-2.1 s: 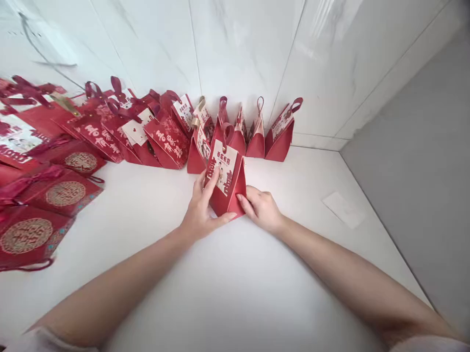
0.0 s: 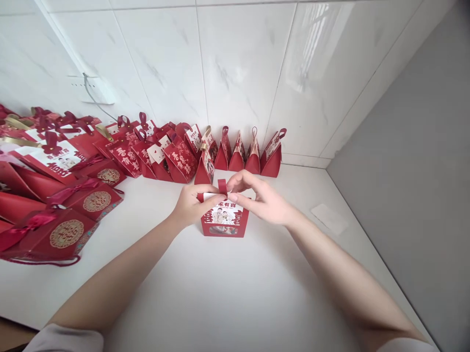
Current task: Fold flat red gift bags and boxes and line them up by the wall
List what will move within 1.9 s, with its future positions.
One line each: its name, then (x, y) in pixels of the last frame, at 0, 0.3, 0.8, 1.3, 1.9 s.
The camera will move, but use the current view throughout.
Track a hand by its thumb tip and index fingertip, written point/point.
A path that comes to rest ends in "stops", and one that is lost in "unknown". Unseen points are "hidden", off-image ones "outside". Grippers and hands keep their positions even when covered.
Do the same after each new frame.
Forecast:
red triangular gift bag with white cartoon card: (224, 214) (224, 218) (223, 219) (227, 227) (228, 226)
left hand: (223, 198)/(220, 201) (222, 199)/(217, 206) (220, 202)/(213, 209) (229, 216)/(228, 217) (230, 212)/(214, 221)
right hand: (230, 197)/(232, 192) (227, 202)/(234, 199) (232, 202)/(231, 206) (231, 211)/(217, 204) (242, 197)/(238, 196)

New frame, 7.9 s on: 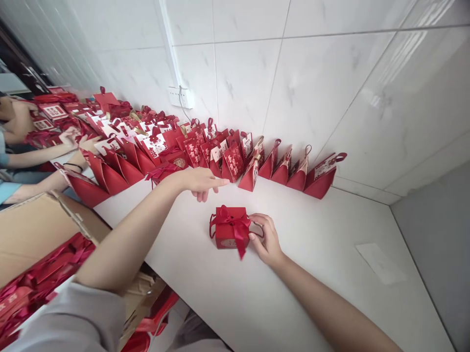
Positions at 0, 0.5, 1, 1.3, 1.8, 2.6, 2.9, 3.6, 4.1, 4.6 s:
red gift box with gold emblem and ribbon bow: (231, 228) (237, 223) (232, 224) (232, 225) (244, 232) (245, 233) (245, 232) (249, 227) stops
left hand: (232, 183)/(217, 197) (236, 223)/(236, 205) (231, 216)/(226, 215) (230, 219)/(221, 218) (245, 220)/(234, 228) (241, 221)/(231, 226) (238, 216)/(229, 226) (240, 214)/(237, 216) (239, 218)/(239, 219) (239, 223)/(224, 230)
right hand: (250, 234)/(249, 221) (254, 218)/(252, 210) (252, 224)/(251, 221) (250, 227)/(245, 225) (258, 214)/(260, 229) (257, 215)/(264, 229) (258, 216)/(266, 229) (262, 214)/(269, 227) (261, 213)/(263, 227) (259, 213)/(267, 228)

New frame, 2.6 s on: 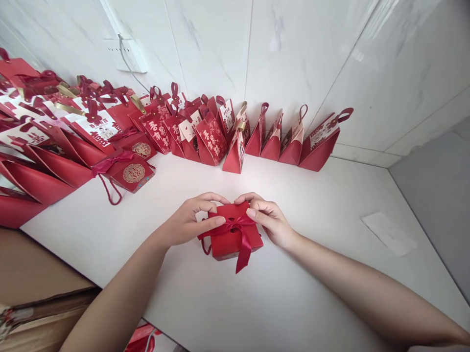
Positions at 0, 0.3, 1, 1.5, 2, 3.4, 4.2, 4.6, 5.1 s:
red gift box with gold emblem and ribbon bow: (234, 232) (234, 231) (239, 223) (239, 222) (239, 226) (242, 229) (245, 229) (245, 228) (240, 227)
left hand: (226, 221)/(213, 228) (221, 214)/(209, 230) (223, 210)/(220, 214) (222, 217)/(223, 218) (223, 224)/(203, 237) (215, 263)/(217, 256) (217, 220)/(209, 215) (231, 223)/(226, 222) (227, 209)/(217, 225)
right hand: (247, 209)/(258, 225) (248, 210)/(261, 226) (253, 207)/(264, 222) (252, 205)/(256, 223) (248, 205)/(262, 223) (259, 195)/(258, 216) (259, 192)/(255, 201) (242, 239)/(261, 231) (244, 232)/(254, 228)

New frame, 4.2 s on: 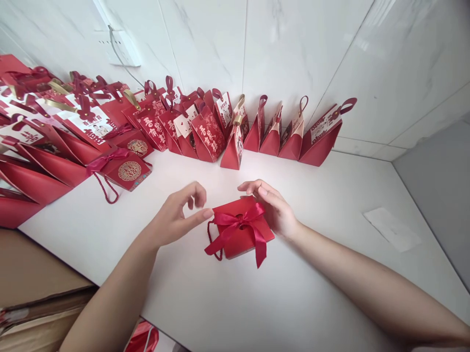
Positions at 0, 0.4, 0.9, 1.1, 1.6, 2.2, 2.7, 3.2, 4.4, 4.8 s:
red gift box with gold emblem and ribbon bow: (242, 227) (241, 227) (236, 225) (234, 224) (228, 224) (229, 225) (229, 225) (229, 228) (233, 228) (235, 230)
left hand: (213, 218)/(204, 213) (227, 221)/(222, 220) (223, 206)/(213, 223) (224, 204)/(211, 221) (222, 201)/(209, 218) (223, 201)/(209, 219) (222, 201)/(208, 220) (224, 200)/(216, 221) (212, 232)/(193, 235) (209, 235)/(188, 240)
right hand: (256, 189)/(252, 198) (238, 238)/(257, 229) (241, 230)/(251, 226) (254, 217)/(254, 231) (247, 228)/(257, 243) (246, 221)/(236, 222) (248, 221)/(240, 232) (247, 228)/(247, 237) (250, 207)/(255, 213) (249, 220)/(262, 226)

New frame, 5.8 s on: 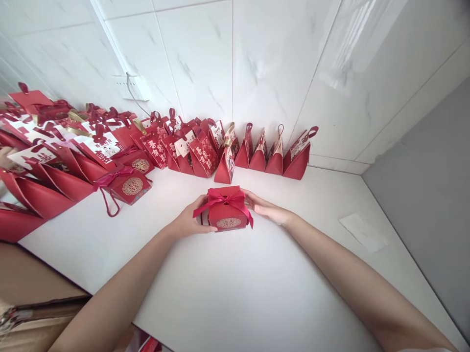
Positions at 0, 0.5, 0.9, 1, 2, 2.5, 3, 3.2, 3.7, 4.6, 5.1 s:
red gift box with gold emblem and ribbon bow: (226, 209) (231, 203) (230, 205) (229, 204) (225, 193) (225, 194) (227, 200) (227, 199) (226, 197) (201, 190) (190, 182)
left hand: (218, 230)/(218, 198) (191, 201)/(199, 204) (210, 210)/(206, 219) (210, 209)/(206, 217) (211, 203)/(215, 193) (212, 205)/(215, 195) (204, 197)/(218, 194) (202, 198)/(218, 193) (209, 201)/(219, 196) (194, 190)/(200, 186) (170, 182)/(198, 186)
right hand: (250, 214)/(233, 190) (237, 225)/(241, 184) (236, 227)/(238, 185) (236, 226)/(238, 185) (239, 205)/(233, 185) (240, 204)/(234, 188) (242, 208)/(232, 191) (241, 202)/(235, 190) (242, 200)/(236, 190) (240, 205)/(235, 194) (245, 198)/(242, 197)

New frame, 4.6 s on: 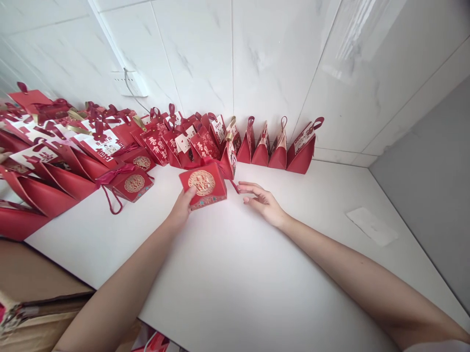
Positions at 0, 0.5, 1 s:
red gift box with gold emblem and ribbon bow: (203, 185) (192, 178) (218, 222)
left hand: (196, 185)/(202, 182) (171, 178)/(200, 181) (197, 228)/(220, 204)

